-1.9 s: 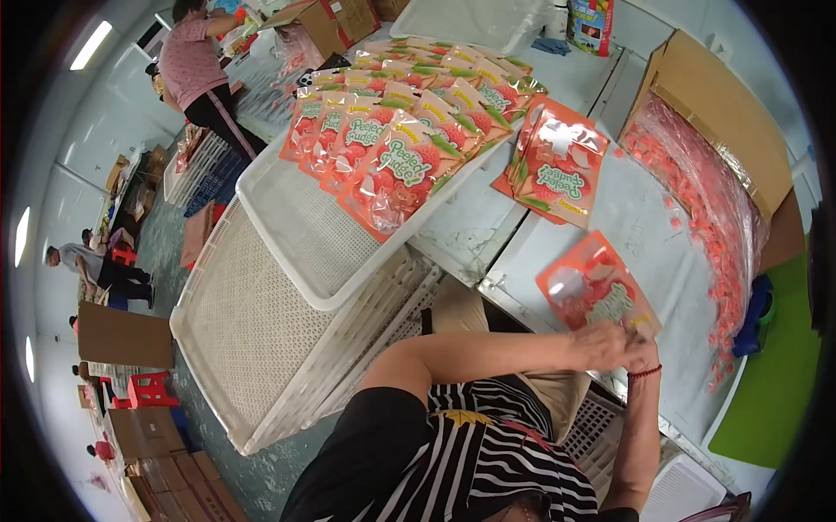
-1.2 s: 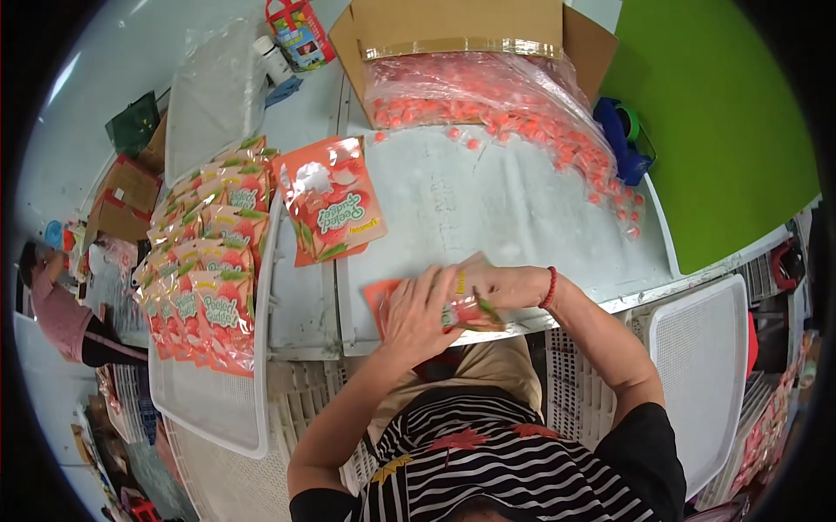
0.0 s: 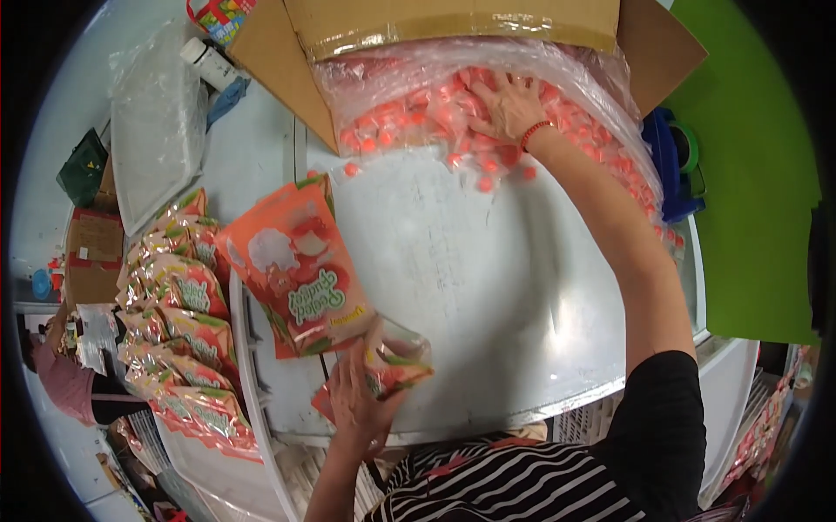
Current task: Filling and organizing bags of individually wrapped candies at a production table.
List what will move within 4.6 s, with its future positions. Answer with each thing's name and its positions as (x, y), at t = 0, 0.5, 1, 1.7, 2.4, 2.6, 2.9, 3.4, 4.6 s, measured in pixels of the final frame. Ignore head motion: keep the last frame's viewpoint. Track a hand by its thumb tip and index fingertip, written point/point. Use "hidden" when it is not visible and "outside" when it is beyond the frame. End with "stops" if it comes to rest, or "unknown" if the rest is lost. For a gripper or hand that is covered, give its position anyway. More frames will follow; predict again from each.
pink Peeled Fudge pouch: (379, 369) (354, 399) (346, 408) (336, 418) (335, 414) (332, 414) (327, 416) (328, 419) (320, 410)
bunch of wrapped red candies: hidden hidden (448, 240) (449, 272) (432, 304) (423, 328) (414, 409) stops
left hand: (402, 390)/(359, 343) (383, 412)/(325, 376) (375, 417)/(319, 386) (365, 426)/(303, 402) (363, 424)/(301, 397) unknown
right hand: (471, 121)/(480, 93) (514, 187)/(501, 157) (421, 249)/(416, 223) (511, 266)/(506, 246) (413, 309)/(404, 267) (413, 327)/(404, 294) (469, 352)/(476, 298) (494, 354)/(488, 343) (570, 237)/(566, 218)

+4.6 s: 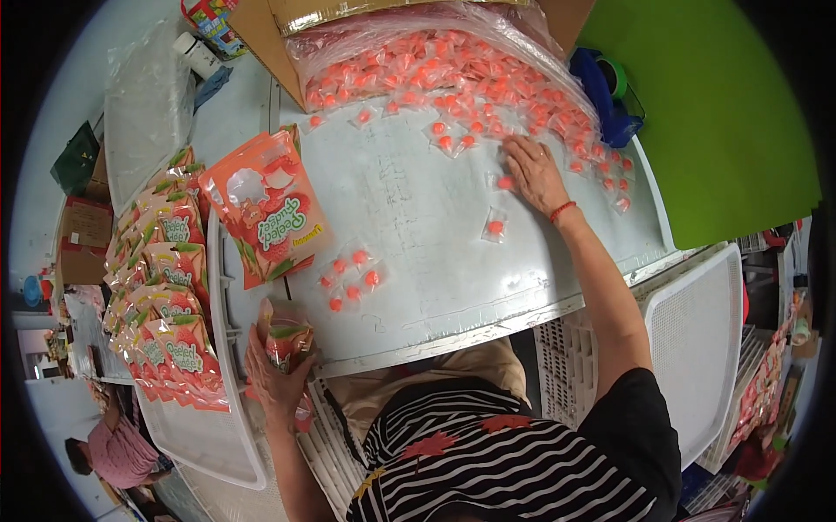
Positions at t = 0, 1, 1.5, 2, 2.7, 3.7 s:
bunch of wrapped red candies: (499, 206) (499, 206) (499, 206) (451, 220) (393, 277) (393, 277)
right hand: (511, 161)/(506, 146) (467, 145)/(458, 128) (531, 143)/(503, 145) (426, 249)/(423, 215) (423, 138)/(429, 114) (471, 156)/(459, 133)

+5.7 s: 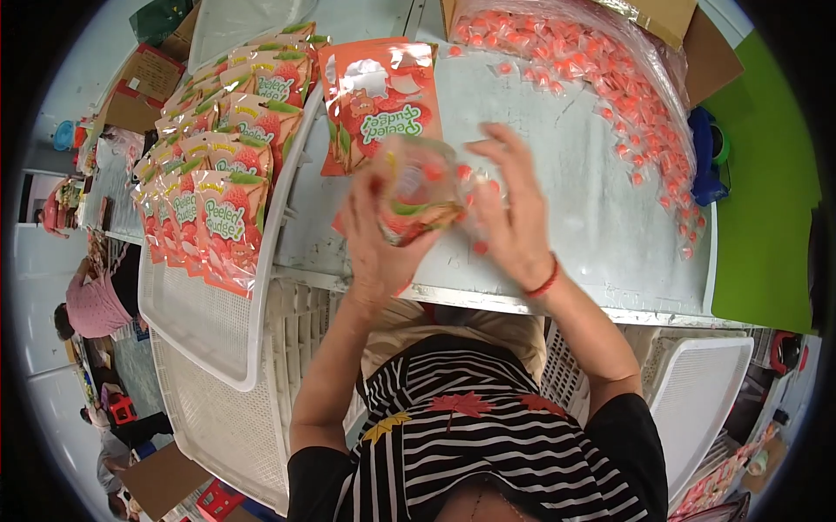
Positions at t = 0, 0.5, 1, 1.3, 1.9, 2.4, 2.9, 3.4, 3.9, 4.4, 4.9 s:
pink Peeled Fudge pouch: (411, 198) (343, 220) (392, 211) (410, 215) (397, 212) (340, 199) (307, 231) (329, 228) (351, 220) (342, 218) (385, 200)
bunch of wrapped red candies: (473, 202) (443, 199) (495, 162) (451, 187) hidden hidden hidden hidden hidden hidden hidden
bunch of wrapped red candies: (475, 224) (475, 224) (475, 224) (475, 224) (475, 224) (475, 224) (454, 212) (433, 201) (449, 199) (434, 187) (474, 191)
left hand: (433, 227)/(372, 172) (381, 240)/(298, 200) (425, 235)/(385, 175) (441, 239)/(409, 175) (443, 226)/(391, 167) (394, 227)/(314, 183) (353, 252)/(274, 225) (372, 251)/(279, 219) (381, 244)/(298, 206) (384, 239)/(298, 201) (418, 228)/(349, 172)
right hand: (459, 195)/(465, 158) (445, 232)/(452, 191) (483, 155)/(482, 164) (450, 176)/(455, 180) (398, 147)/(405, 143) (506, 143)/(511, 127) unknown

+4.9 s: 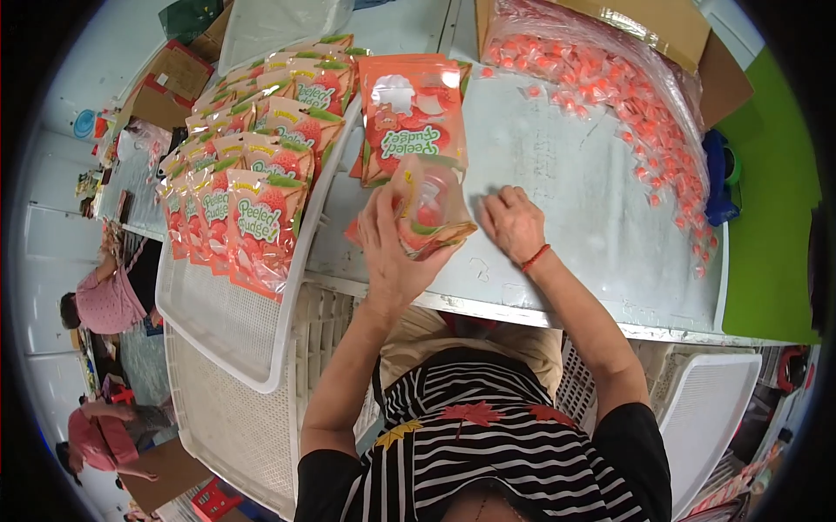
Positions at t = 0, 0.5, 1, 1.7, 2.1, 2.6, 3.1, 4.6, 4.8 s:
pink Peeled Fudge pouch: (421, 213) (461, 208) (450, 208) (484, 221) (474, 261) (473, 282) (482, 296) (190, 270) (199, 241)
bunch of wrapped red candies: (499, 209) (517, 186) hidden hidden hidden hidden hidden hidden hidden
left hand: (450, 241)/(389, 184) (494, 242)/(456, 175) (499, 238)/(438, 174) (452, 190)/(464, 189) (434, 210)/(457, 219) (454, 241)/(465, 223) (460, 245)/(473, 236) (169, 243)/(154, 237) (247, 254)/(188, 253)
right hand: (483, 205)/(488, 202) (500, 199)/(502, 181) (479, 174)/(491, 161) (513, 260)/(505, 239) (492, 283)/(519, 259) (507, 252)/(515, 230) (491, 267)/(517, 246) (227, 225)/(221, 196) (218, 212)/(226, 202)

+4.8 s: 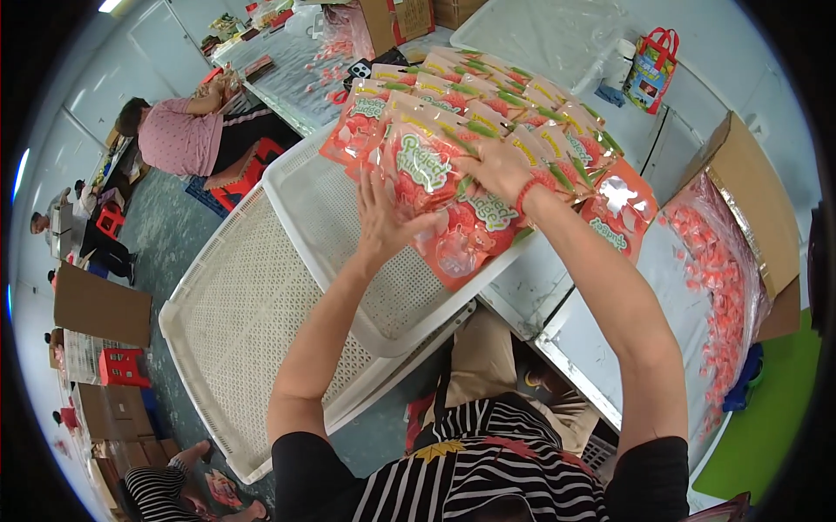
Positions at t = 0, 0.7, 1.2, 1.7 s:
pink Peeled Fudge pouch: (421, 167) (411, 157) (432, 195) (432, 195)
left hand: (432, 214)/(375, 163) (413, 201)/(373, 162) (571, 269)/(589, 251) (591, 259)/(592, 253)
right hand: (454, 162)/(457, 159) (546, 332)/(546, 321) (583, 347)/(584, 338) (584, 346)/(586, 338)

